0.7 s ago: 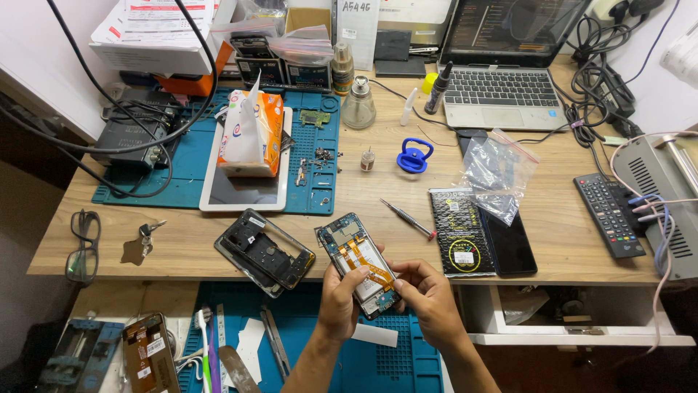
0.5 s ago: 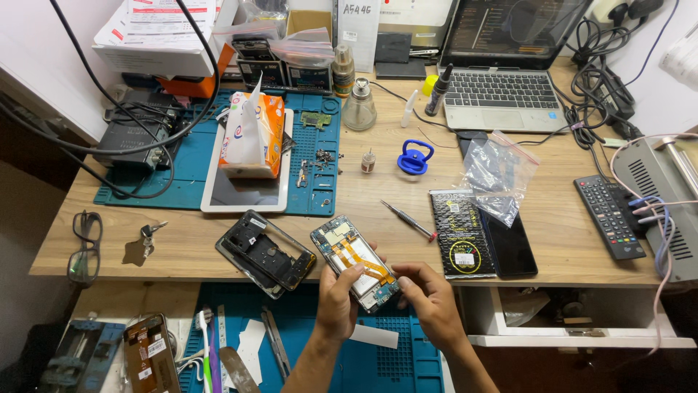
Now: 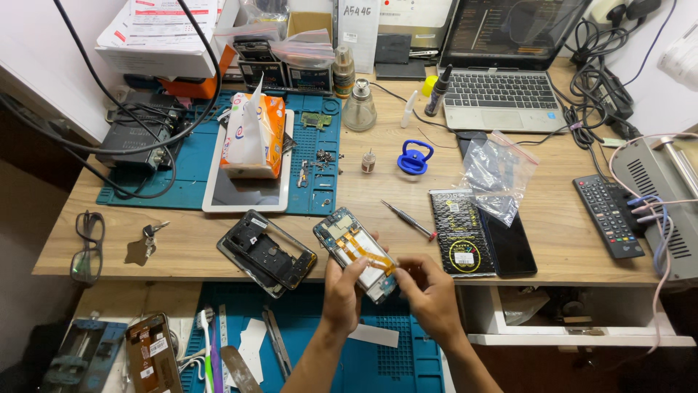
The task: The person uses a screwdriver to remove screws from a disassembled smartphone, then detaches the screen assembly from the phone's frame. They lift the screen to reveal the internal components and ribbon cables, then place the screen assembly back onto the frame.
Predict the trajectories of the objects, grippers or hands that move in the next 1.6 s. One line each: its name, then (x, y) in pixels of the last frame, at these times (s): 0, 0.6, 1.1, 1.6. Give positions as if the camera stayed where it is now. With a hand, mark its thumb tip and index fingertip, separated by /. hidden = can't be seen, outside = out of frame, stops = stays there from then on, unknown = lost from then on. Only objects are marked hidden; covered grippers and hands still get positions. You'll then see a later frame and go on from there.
opened smartphone with orange ribbon cables: (359, 257) (393, 283) (389, 301) (392, 302)
left hand: (366, 260)/(361, 230) (344, 259)/(382, 265) (389, 281)/(396, 278) (391, 284)/(398, 279)
right hand: (397, 273)/(394, 264) (417, 238)/(410, 225) (404, 258)/(394, 250) (393, 266)/(392, 264)

